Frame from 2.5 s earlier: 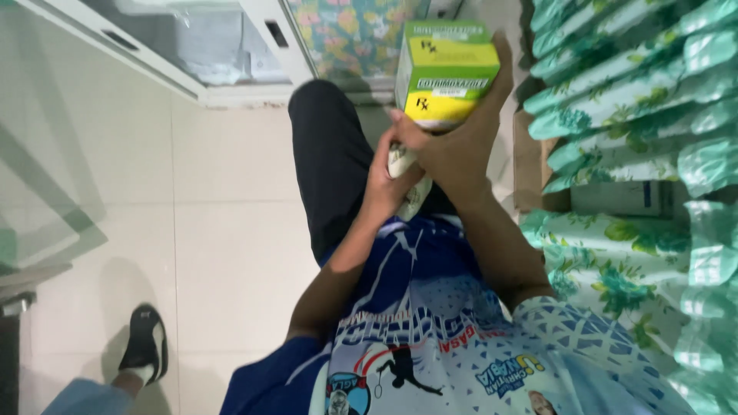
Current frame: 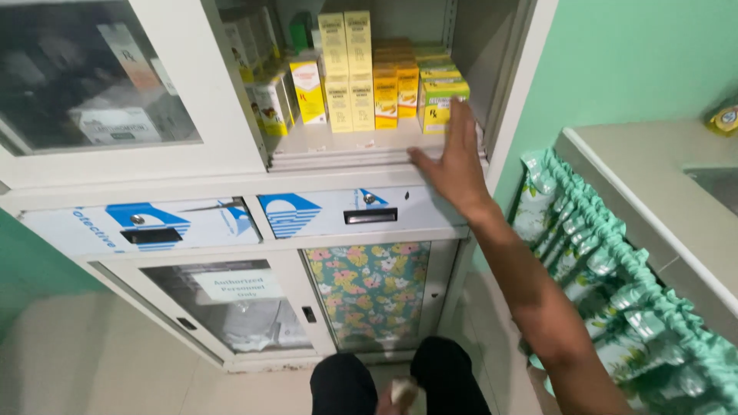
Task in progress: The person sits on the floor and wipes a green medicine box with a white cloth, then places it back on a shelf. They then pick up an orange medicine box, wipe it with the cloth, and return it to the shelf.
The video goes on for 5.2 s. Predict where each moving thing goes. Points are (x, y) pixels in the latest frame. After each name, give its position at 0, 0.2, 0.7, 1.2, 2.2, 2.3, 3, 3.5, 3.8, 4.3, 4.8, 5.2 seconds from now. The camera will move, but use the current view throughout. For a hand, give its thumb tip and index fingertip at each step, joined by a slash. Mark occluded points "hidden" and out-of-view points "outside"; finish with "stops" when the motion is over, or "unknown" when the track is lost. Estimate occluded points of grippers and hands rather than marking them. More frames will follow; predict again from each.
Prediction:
white patterned cloth: (402, 393) (407, 366) (525, 342) (668, 404) outside outside outside (633, 399) (584, 379) (570, 381) (570, 372) (519, 319)
orange medicine box: hidden hidden hidden outside outside outside outside outside outside outside outside (616, 296)
left hand: (407, 384)/(405, 374) (413, 357)/(413, 337) (537, 340)/(532, 312) (686, 411)/(694, 379) outside outside outside/(704, 399) (655, 404)/(657, 382) (605, 378)/(605, 363) (586, 375)/(587, 361) (584, 369)/(585, 354) (530, 315)/(517, 298)
right hand: (413, 153)/(455, 100) (422, 234)/(454, 180) (547, 348)/(586, 312) outside outside outside outside outside outside outside outside (580, 321)/(602, 298)

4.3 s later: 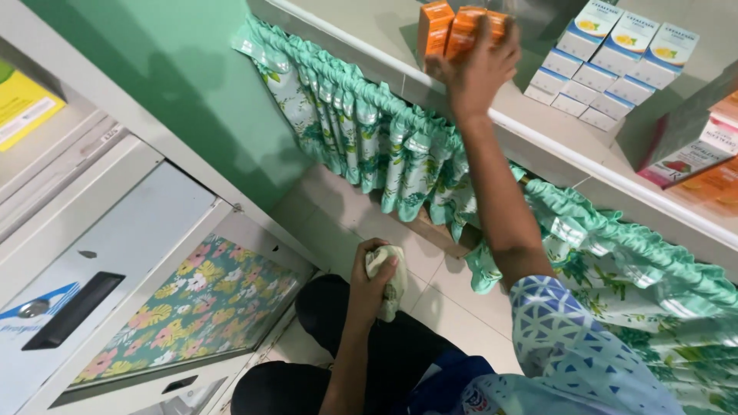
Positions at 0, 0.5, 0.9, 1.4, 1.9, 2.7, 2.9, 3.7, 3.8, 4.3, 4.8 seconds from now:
white patterned cloth: (387, 277) (380, 278) (292, 336) outside outside outside outside outside (199, 408) (229, 405) outside
orange medicine box: (495, 31) (478, 43) (317, 292) outside outside outside outside (173, 390) (170, 374) (211, 381) outside
orange medicine box: (465, 32) (441, 37) (441, 37) hidden hidden hidden hidden hidden hidden hidden hidden
left hand: (392, 262)/(386, 245) (386, 267)/(380, 249) (292, 331)/(277, 308) outside outside outside outside outside/(163, 396) (193, 409)/(160, 389) (224, 402)/(195, 387) outside
right hand: (432, 53)/(486, 15) (455, 58)/(488, 36) (342, 265)/(341, 223) outside/(240, 382) outside/(270, 399) outside/(295, 402) outside/(295, 389) (228, 379)/(194, 335) (231, 369)/(198, 326) (251, 368)/(227, 334) (291, 398)/(267, 359)

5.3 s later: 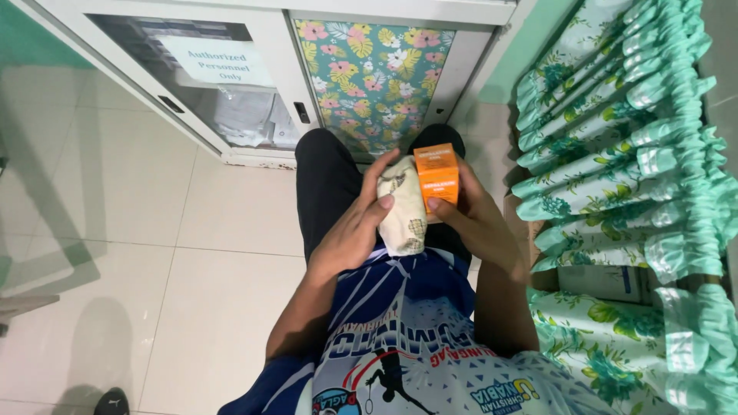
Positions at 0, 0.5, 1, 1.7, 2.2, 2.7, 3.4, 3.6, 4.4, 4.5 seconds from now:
white patterned cloth: (401, 206) (393, 198) (405, 205) (410, 212) (415, 213) (411, 218) (399, 200) (398, 198) (413, 220) (409, 211)
orange medicine box: (437, 178) (435, 187) (443, 179) (456, 177) (452, 172) (449, 179) (440, 182) (449, 190) (445, 171) (449, 175)
left hand: (391, 193)/(399, 146) (397, 197)/(378, 143) (412, 201)/(408, 151) (422, 215)/(417, 169) (429, 223)/(418, 165) (421, 222)/(410, 171) (419, 208)/(401, 156) (414, 199)/(401, 153) (414, 218)/(416, 175) (410, 205)/(403, 159)
right hand: (430, 205)/(437, 154) (429, 210)/(434, 157) (442, 193)/(441, 157) (439, 207)/(451, 167) (444, 193)/(448, 157) (443, 198)/(447, 160) (434, 201)/(436, 160) (451, 216)/(448, 173) (438, 193)/(444, 153) (440, 196)/(447, 153)

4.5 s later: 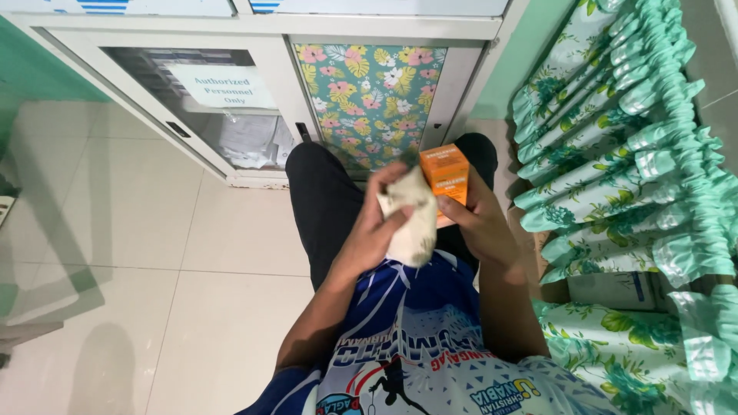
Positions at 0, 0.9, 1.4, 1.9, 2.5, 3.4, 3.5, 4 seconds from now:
white patterned cloth: (409, 216) (390, 200) (400, 207) (401, 203) (394, 206) stops
orange medicine box: (446, 181) (432, 196) (435, 184) (443, 176) (438, 200) (432, 194) (431, 188) (431, 195)
right hand: (439, 201)/(444, 160) (434, 209)/(446, 159) (432, 192)/(450, 151) (441, 191)/(455, 152) (434, 215)/(439, 179) (433, 209)/(436, 174) stops

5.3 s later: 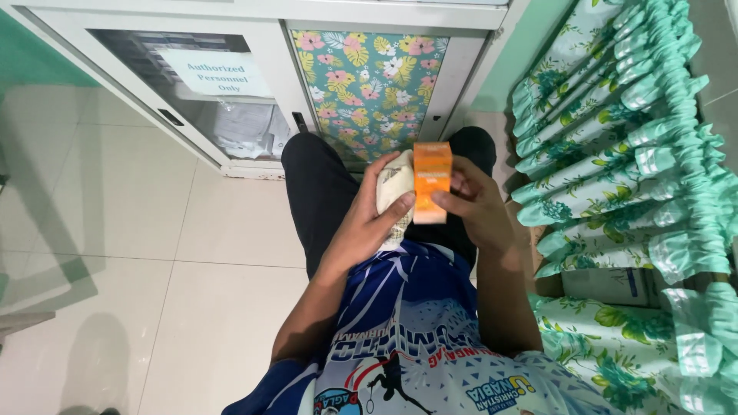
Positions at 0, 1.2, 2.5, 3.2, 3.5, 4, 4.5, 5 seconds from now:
white patterned cloth: (394, 195) (389, 193) (386, 187) (394, 193) (391, 192) (408, 202) (405, 202) (399, 200)
orange medicine box: (431, 182) (434, 201) (422, 181) (431, 174) (430, 188) (456, 168) (448, 175) (440, 171)
left hand: (415, 197)/(401, 153) (411, 195)/(397, 150) (385, 177)/(388, 145) (397, 182)/(400, 151) (392, 180)/(397, 150) (411, 190)/(414, 159) (407, 192)/(414, 159) (400, 186)/(407, 156)
right hand: (434, 197)/(438, 160) (430, 218)/(433, 174) (423, 202)/(432, 169) (427, 186)/(443, 159) (437, 194)/(440, 169) (463, 180)/(464, 145) (439, 196)/(455, 157) (461, 183)/(446, 163)

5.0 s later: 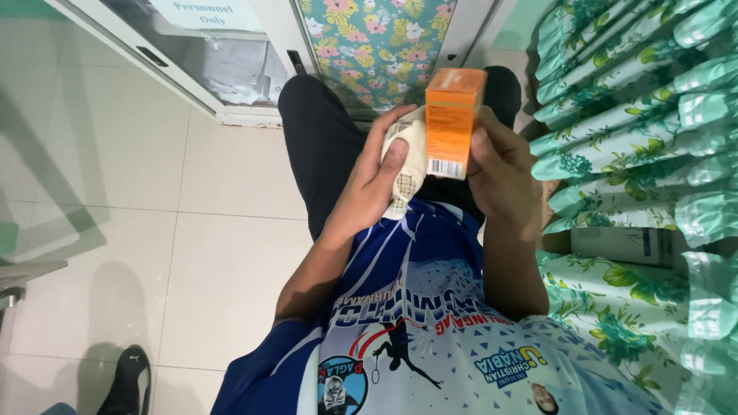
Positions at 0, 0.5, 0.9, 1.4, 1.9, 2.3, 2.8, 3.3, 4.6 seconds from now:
white patterned cloth: (406, 159) (405, 158) (402, 156) (401, 156) (392, 146) (405, 158) (410, 164) (409, 149) (395, 153)
orange medicine box: (453, 123) (448, 125) (451, 138) (452, 141) (437, 154) (448, 134) (451, 136) (455, 139) (441, 161)
left hand: (407, 143)/(416, 106) (405, 144)/(412, 106) (404, 141)/(411, 103) (402, 140)/(410, 104) (393, 133)/(395, 94) (422, 154)/(415, 107) (424, 158)/(419, 112) (420, 147)/(407, 102) (413, 151)/(397, 107)
right hand: (478, 138)/(461, 114) (448, 152)/(451, 113) (447, 164)/(449, 120) (461, 158)/(453, 127) (435, 173)/(436, 125) (440, 149)/(452, 108) (449, 143)/(455, 107) (456, 142)/(459, 105) (444, 170)/(443, 126)

